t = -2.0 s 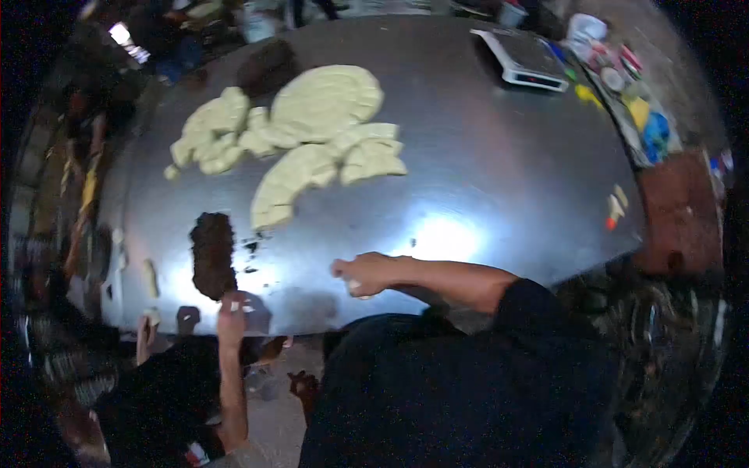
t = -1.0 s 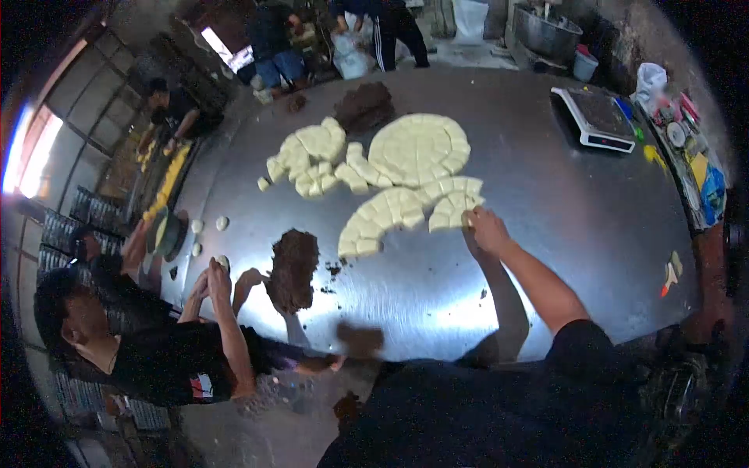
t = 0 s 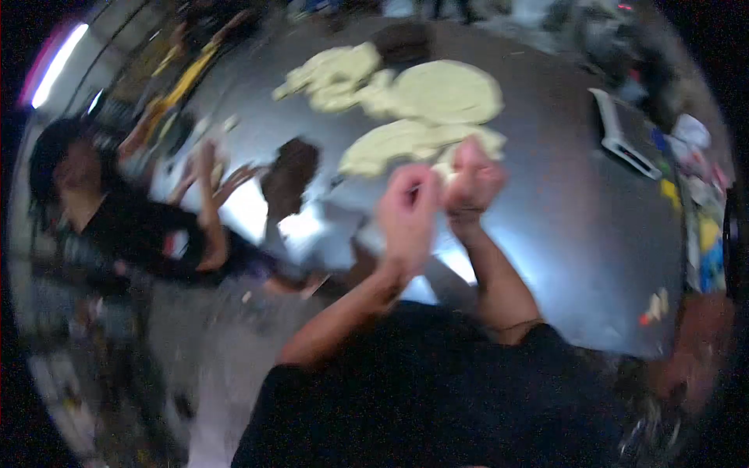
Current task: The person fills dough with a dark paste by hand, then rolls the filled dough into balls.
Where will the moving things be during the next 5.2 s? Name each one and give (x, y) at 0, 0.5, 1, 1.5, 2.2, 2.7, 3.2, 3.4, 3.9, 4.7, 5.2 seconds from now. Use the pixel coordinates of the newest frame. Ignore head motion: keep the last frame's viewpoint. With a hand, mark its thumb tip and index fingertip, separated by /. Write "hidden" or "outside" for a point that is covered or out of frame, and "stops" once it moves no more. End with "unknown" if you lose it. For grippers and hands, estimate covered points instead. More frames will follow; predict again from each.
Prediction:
pale dough piece: (445, 173) (319, 253) (305, 270) (295, 214) (306, 230) (305, 229) (344, 184) (344, 166) (400, 153) (418, 145) (387, 230)
left hand: (438, 175)/(437, 179) (306, 242)/(310, 237) (307, 270)/(301, 259) (283, 212)/(285, 210) (291, 227)/(297, 224) (288, 229)/(297, 229) (329, 184)/(337, 173) (341, 168)/(344, 153) (386, 161)/(394, 145) (397, 161)/(418, 175) (380, 238)/(378, 235)
right hand: (464, 138)/(455, 158) (329, 249)/(323, 242) (293, 207)/(295, 206) (302, 195)/(306, 187) (317, 198)/(314, 185) (303, 168)/(300, 164) (347, 184)/(354, 172) (362, 199)/(372, 184) (416, 184)/(424, 171) (411, 187)/(415, 171) (424, 236)/(417, 232)

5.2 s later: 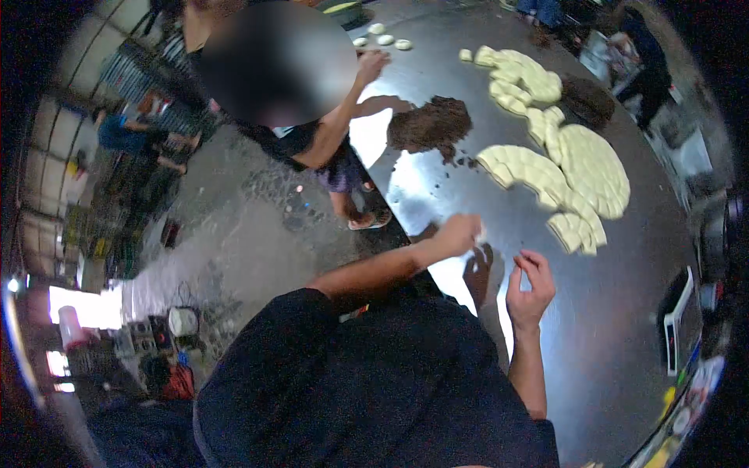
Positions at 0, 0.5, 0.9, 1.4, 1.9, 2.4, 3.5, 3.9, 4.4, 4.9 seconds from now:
pale dough piece: (480, 235) (471, 251) (474, 252) (476, 253) (480, 254) hidden hidden hidden (427, 19) (427, 19)
pale dough piece: (571, 242) (571, 242) (571, 242) (571, 242) (571, 242) (571, 242) (485, 215) (389, 221) (406, 191) (496, 198)
left hand: (474, 236)/(474, 233) (474, 245)/(465, 241) (416, 224)/(427, 218) (368, 245)/(370, 251) (335, 268)/(339, 275) (356, 242)/(359, 252) (480, 157)/(495, 190) (388, 220)/(386, 208) (392, 179)/(404, 175) (502, 197)/(513, 190)
right hand: (521, 267)/(520, 259) (533, 213)/(538, 200) (457, 210)/(469, 188) (472, 217)/(472, 215) (479, 239)/(481, 222) (501, 192)/(504, 187) (513, 218)/(513, 216) (444, 158)/(445, 151) (450, 154)/(445, 141) (519, 213)/(526, 202)

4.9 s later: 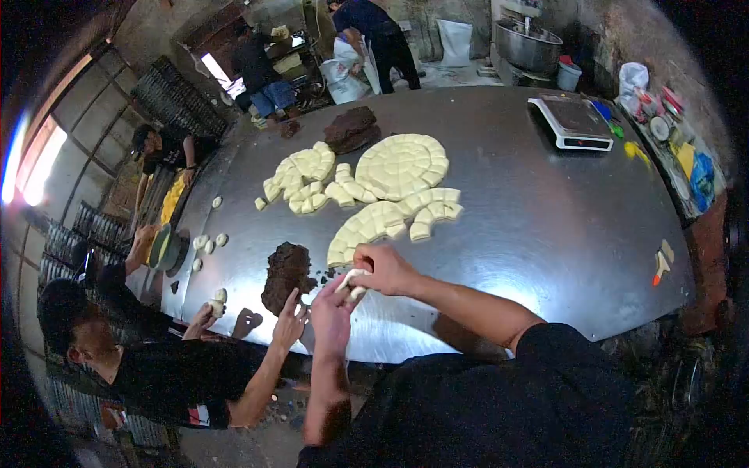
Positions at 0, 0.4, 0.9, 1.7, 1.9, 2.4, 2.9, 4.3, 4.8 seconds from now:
pale dough piece: (355, 282) (377, 246) (381, 221) (402, 318) (408, 315) (407, 309) (407, 304) (220, 239) (220, 239)
pale dough piece: (419, 232) (419, 232) (419, 232) (419, 232) (419, 232) (419, 232) (419, 232) (398, 256) (325, 360)
left hand: (344, 287)/(347, 272) (367, 252)/(372, 237) (372, 248)/(389, 245) (396, 324)/(396, 321) (402, 318)/(398, 323) (325, 358)/(339, 357) (318, 382)/(337, 383) (348, 253)/(374, 276) (306, 356)/(307, 352)
right hand: (361, 283)/(359, 270) (385, 262)/(388, 246) (388, 267)/(386, 254) (425, 299)/(419, 296) (395, 284)/(385, 279) (367, 314)/(369, 311) (370, 309)/(370, 295) (374, 256)/(384, 274) (315, 294)/(303, 284)

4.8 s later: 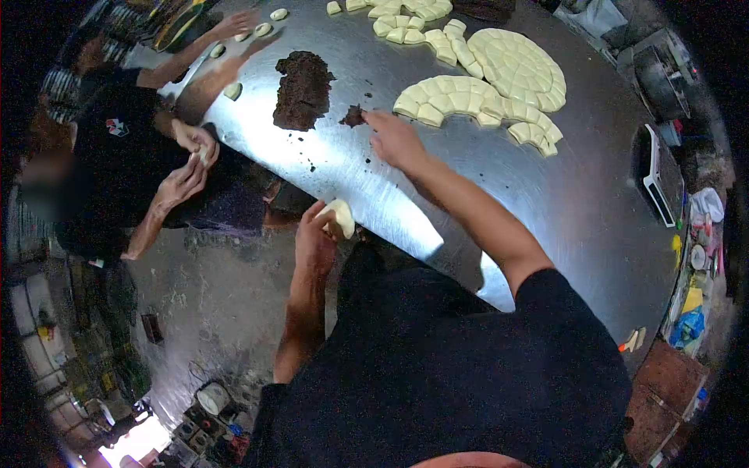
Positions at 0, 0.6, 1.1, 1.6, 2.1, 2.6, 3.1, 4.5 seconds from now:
pale dough piece: (339, 218) (323, 237) (342, 249) (341, 253) (315, 257) (365, 158) (454, 141) (514, 176)
pinch of dark paste: (352, 117) (356, 113) (360, 110) (344, 101) (325, 125) (359, 156) hidden hidden
left hand: (326, 209)/(326, 202) (321, 241)/(327, 241) (341, 258)/(340, 243) (339, 263)/(330, 246) (312, 268)/(308, 255) (342, 151)/(359, 145) (451, 140)/(460, 118) (509, 182)/(508, 185)
right hand: (373, 137)/(365, 117) (356, 125)/(360, 125) (356, 114)/(364, 121) (346, 105)/(355, 111) (326, 117)/(326, 117) (411, 178)/(384, 150) (491, 192)/(513, 179) (523, 233)/(526, 222)

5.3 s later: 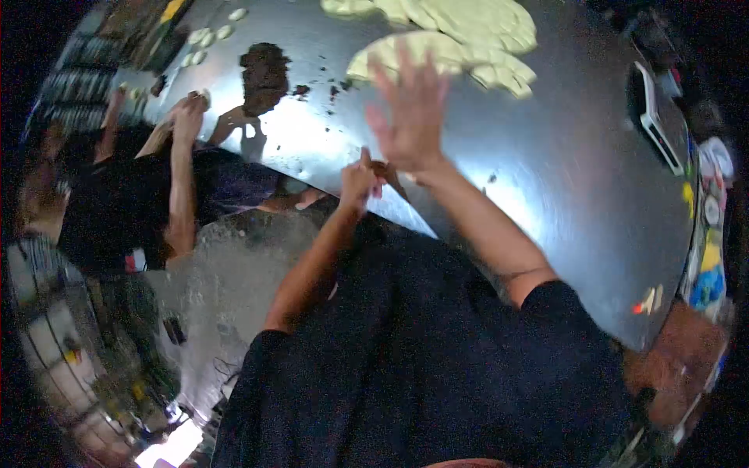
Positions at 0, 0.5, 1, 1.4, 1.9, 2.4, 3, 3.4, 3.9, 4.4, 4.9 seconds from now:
pale dough piece: (444, 157) (451, 191) (195, 36) (195, 36) (195, 36) (195, 36) (195, 36) (195, 36) (195, 36) (195, 36) hidden
pale dough piece: (358, 72) (358, 72) (358, 72) (358, 72) (358, 72) (344, 68) (345, 131) (359, 113) (395, 137) (284, 205) (272, 170)
left hand: (367, 148)/(383, 172) (289, 258)/(289, 258) (174, 293)/(156, 278) (327, 152)/(325, 138) (368, 80)/(355, 55) (352, 65)/(337, 63) (347, 140)/(342, 132) (368, 121)/(358, 111) (310, 66)/(378, 111) (281, 204)/(283, 195) (258, 168)/(268, 163)
right hand: (368, 120)/(372, 73) (447, 190)/(450, 170) (572, 129)/(584, 77) (423, 131)/(427, 101) (443, 147)/(462, 115) (411, 140)/(420, 102) (368, 96)/(362, 75) (370, 80)/(369, 68) (422, 109)/(413, 115) (277, 91)/(270, 75) (279, 91)/(286, 89)

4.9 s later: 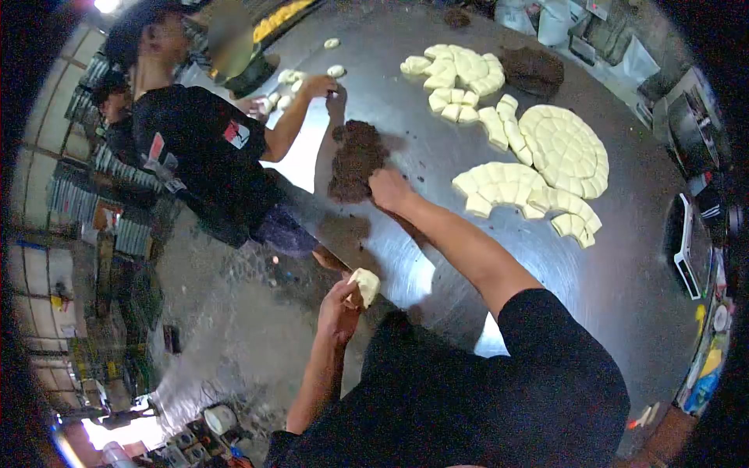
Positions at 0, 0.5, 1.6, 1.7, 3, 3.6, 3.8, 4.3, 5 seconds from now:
pale dough piece: (364, 285) (434, 252) (583, 303) (575, 303) (480, 306) (474, 308) (477, 316) (485, 337) hidden
pinch of dark paste: (373, 181) (429, 246) hidden hidden hidden hidden hidden hidden hidden
left hand: (351, 280)/(359, 275) (419, 239)/(430, 233) (553, 298)/(558, 299) (536, 299)/(537, 304) (476, 304)/(475, 310) (457, 298)/(456, 300) (413, 294)/(416, 297) (332, 398)/(330, 401) (361, 334)/(364, 334)
right hand: (376, 189)/(382, 189) (468, 269)/(459, 246) (569, 326)/(578, 320) (555, 355)/(562, 332) (539, 360)/(539, 357) (536, 345)/(566, 303) (437, 293)/(441, 266) (479, 336)/(487, 317) (469, 208)/(474, 197)

